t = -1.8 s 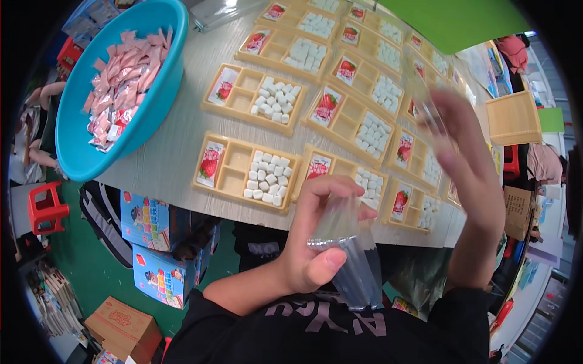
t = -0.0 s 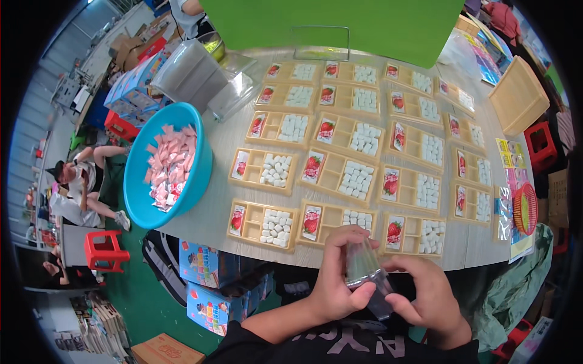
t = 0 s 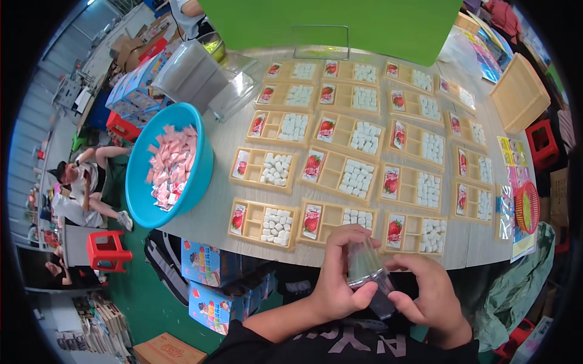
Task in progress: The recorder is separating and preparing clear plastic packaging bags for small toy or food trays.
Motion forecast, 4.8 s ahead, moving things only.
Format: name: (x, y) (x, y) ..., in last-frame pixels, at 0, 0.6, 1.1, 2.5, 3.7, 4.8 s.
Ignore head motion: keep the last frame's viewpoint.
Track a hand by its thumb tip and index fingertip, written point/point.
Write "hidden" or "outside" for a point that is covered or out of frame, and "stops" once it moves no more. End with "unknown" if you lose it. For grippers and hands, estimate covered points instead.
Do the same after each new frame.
stack of clear plastic lids: (369, 276) (376, 278) (374, 278) (388, 285) (382, 282) (383, 283)
left hand: (376, 288)/(361, 233) (388, 298)/(371, 240) (385, 298)/(368, 241) (394, 304)/(391, 255) (396, 301)/(384, 251) (392, 301)/(382, 251)
right hand: (385, 303)/(393, 262) (387, 304)/(398, 272) (386, 307)/(398, 275) (397, 303)/(406, 277) (392, 306)/(400, 275) (395, 301)/(399, 270)

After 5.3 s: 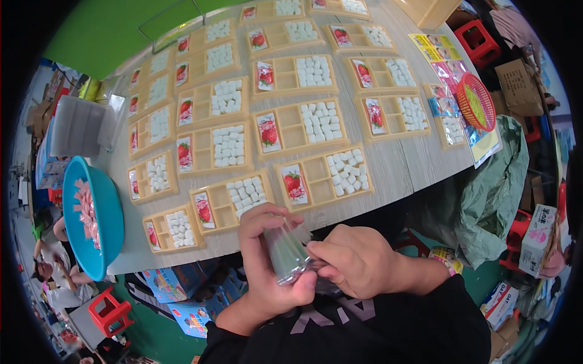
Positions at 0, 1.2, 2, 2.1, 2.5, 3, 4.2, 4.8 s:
stack of clear plastic lids: (291, 256) (292, 248) (299, 245) (300, 245) (302, 245) (301, 244) (314, 244) (315, 248)
left hand: (321, 271)/(279, 218) (317, 260)/(272, 202) (327, 256)/(277, 200) (327, 256)/(278, 201) (328, 254)/(283, 203) (326, 256)/(282, 200) (337, 256)/(300, 206) (342, 268)/(305, 211)
right hand: (315, 271)/(311, 243) (327, 254)/(324, 247) (337, 253)/(334, 233) (338, 253)/(335, 233) (334, 250)/(331, 233) (330, 254)/(330, 227) (339, 257)/(335, 231) (338, 257)/(337, 237)

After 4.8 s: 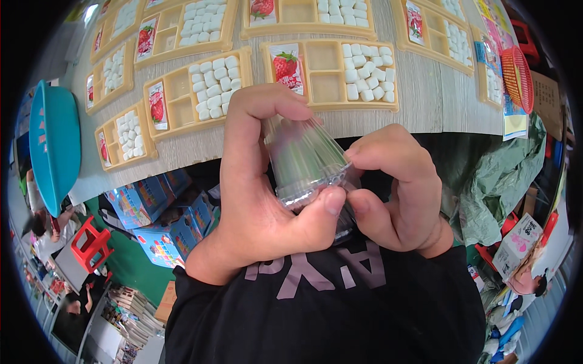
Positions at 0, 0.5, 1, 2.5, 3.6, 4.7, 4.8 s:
stack of clear plastic lids: (308, 168) (290, 178) (270, 183) (278, 196) (282, 165) (269, 159) (274, 159)
clear plastic lid: hidden (335, 164) (365, 170) outside outside stops
left hand: (350, 212)/(300, 106) (306, 202)/(275, 93) (237, 229)/(241, 97) (282, 255)/(275, 115) (315, 201)/(260, 96) (290, 195)/(251, 90) unknown
right hand: (340, 190)/(349, 154) (338, 204)/(349, 117) (364, 244)/(350, 118) (434, 2)/outside (319, 215)/(325, 155) (317, 198)/(318, 165) (316, 197)/(317, 158)

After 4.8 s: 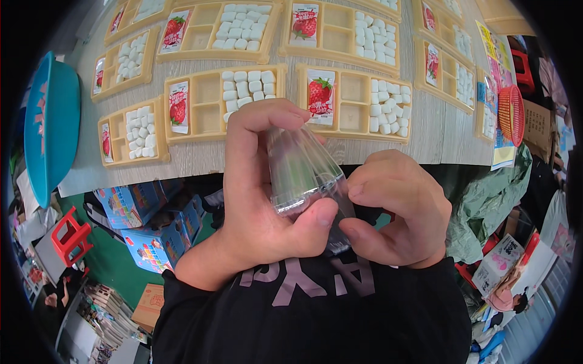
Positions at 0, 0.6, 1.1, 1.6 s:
stack of clear plastic lids: (308, 182) (309, 179) (313, 185) (321, 185)
right hand: (339, 219)/(354, 188) (336, 216)/(354, 171) (335, 213)/(354, 177) (346, 218)/(361, 173)

